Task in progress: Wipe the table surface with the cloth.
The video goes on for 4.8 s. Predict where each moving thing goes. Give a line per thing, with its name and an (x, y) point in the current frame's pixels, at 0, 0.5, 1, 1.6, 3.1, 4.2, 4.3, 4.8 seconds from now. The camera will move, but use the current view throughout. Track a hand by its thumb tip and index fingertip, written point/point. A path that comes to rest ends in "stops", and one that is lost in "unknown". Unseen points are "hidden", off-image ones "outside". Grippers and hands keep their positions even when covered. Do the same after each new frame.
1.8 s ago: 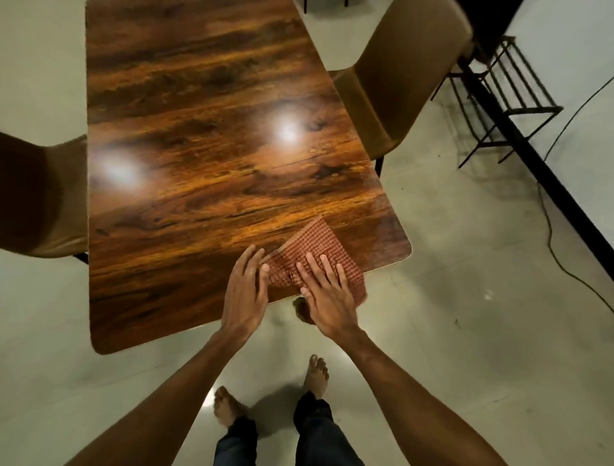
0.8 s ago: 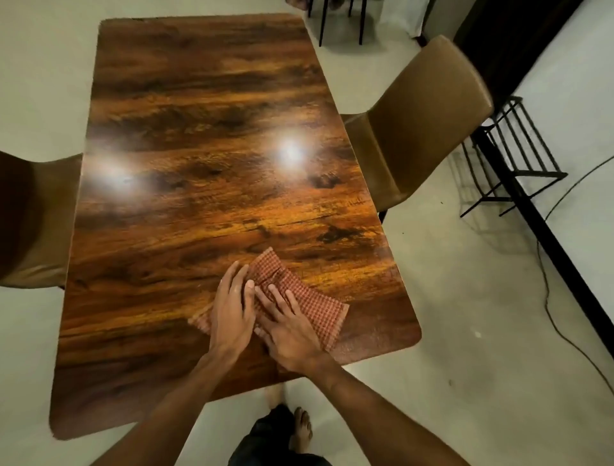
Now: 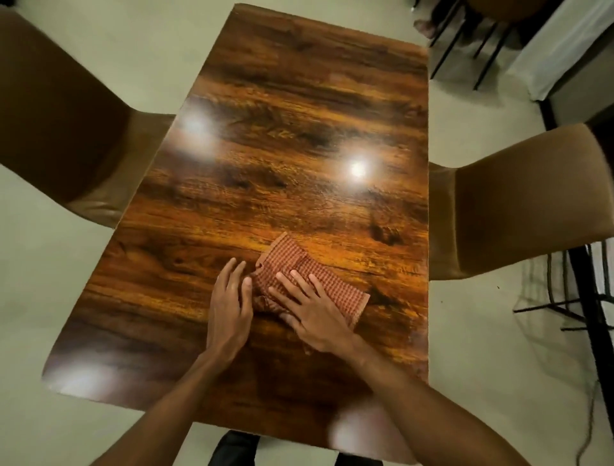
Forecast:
red checkered cloth: (305, 281) (390, 219) (392, 251) (376, 421) (153, 316) (188, 325) (204, 305) (192, 212)
left hand: (245, 279)/(241, 264) (354, 271)/(339, 256) (346, 313)/(333, 295) (262, 436)/(259, 398) (40, 311)/(57, 287) (107, 275)/(127, 255) (107, 259)/(126, 242) (100, 168)/(121, 162)
right hand: (283, 313)/(274, 285) (384, 235)/(375, 215) (393, 285)/(385, 261) outside/(353, 428) (87, 354)/(108, 306) (152, 322)/(175, 294) (178, 300)/(197, 275) (172, 197)/(197, 186)

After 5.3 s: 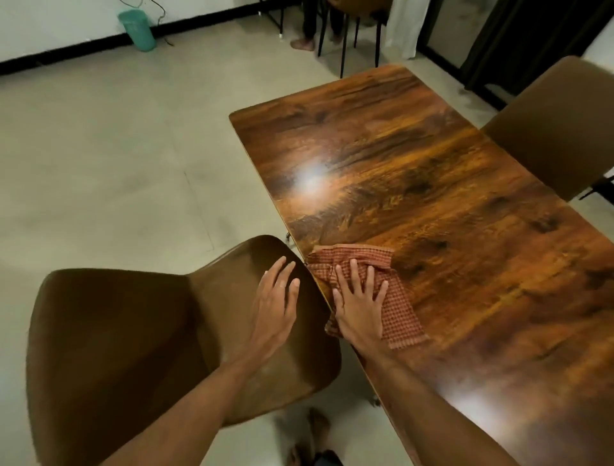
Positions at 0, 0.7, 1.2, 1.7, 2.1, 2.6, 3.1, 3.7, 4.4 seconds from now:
red checkered cloth: (366, 290) (335, 245) (305, 217) (276, 156) (250, 119) (273, 120) (327, 108) (370, 88) (420, 97)
left hand: (295, 280)/(292, 263) (211, 192)/(220, 182) (171, 159)/(186, 151) (205, 110)/(217, 108) (213, 89)/(225, 91) (248, 68)/(262, 75) (301, 71)/(310, 71) (350, 51)/(357, 53) (378, 49)/(385, 49)
right hand: (338, 290)/(342, 269) (318, 235)/(334, 224) (287, 204)/(305, 199) (264, 149)/(280, 141) (232, 119)/(247, 108) (256, 111)/(272, 110) (315, 99)/(328, 92) (357, 79)/(370, 73) (418, 82)/(431, 82)

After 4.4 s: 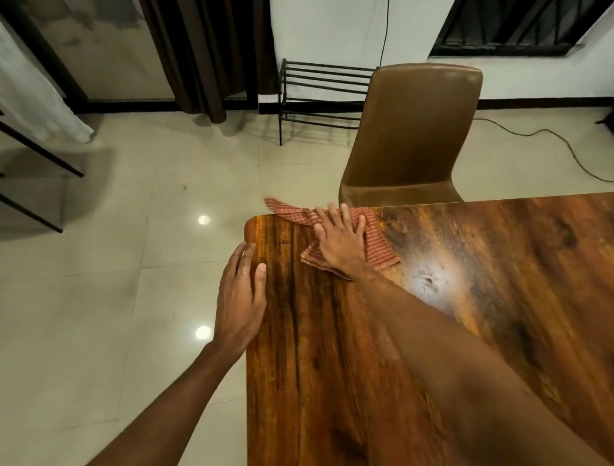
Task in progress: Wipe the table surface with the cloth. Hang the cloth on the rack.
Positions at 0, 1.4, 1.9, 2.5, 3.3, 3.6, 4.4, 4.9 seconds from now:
red checkered cloth: (343, 236) (495, 332) (562, 464) outside outside outside outside outside
left hand: (260, 265)/(250, 244) (416, 368)/(392, 337) outside/(400, 429) outside outside outside outside outside
right hand: (319, 224)/(320, 206) (483, 344)/(479, 312) outside/(527, 425) outside outside outside outside (178, 420)/(151, 423)

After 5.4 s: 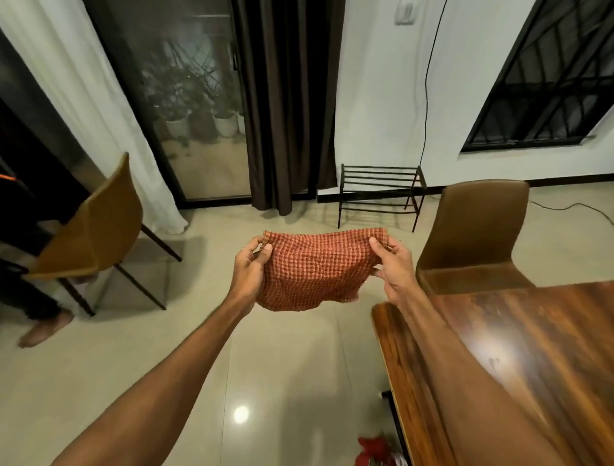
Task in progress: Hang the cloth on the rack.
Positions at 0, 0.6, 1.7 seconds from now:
red checkered cloth: (319, 269) (324, 164) (371, 160)
left hand: (268, 249)/(271, 239) (297, 141)/(303, 138) (354, 152)/(354, 155)
right hand: (371, 243)/(364, 238) (353, 161)/(358, 158) (391, 159)/(391, 158)

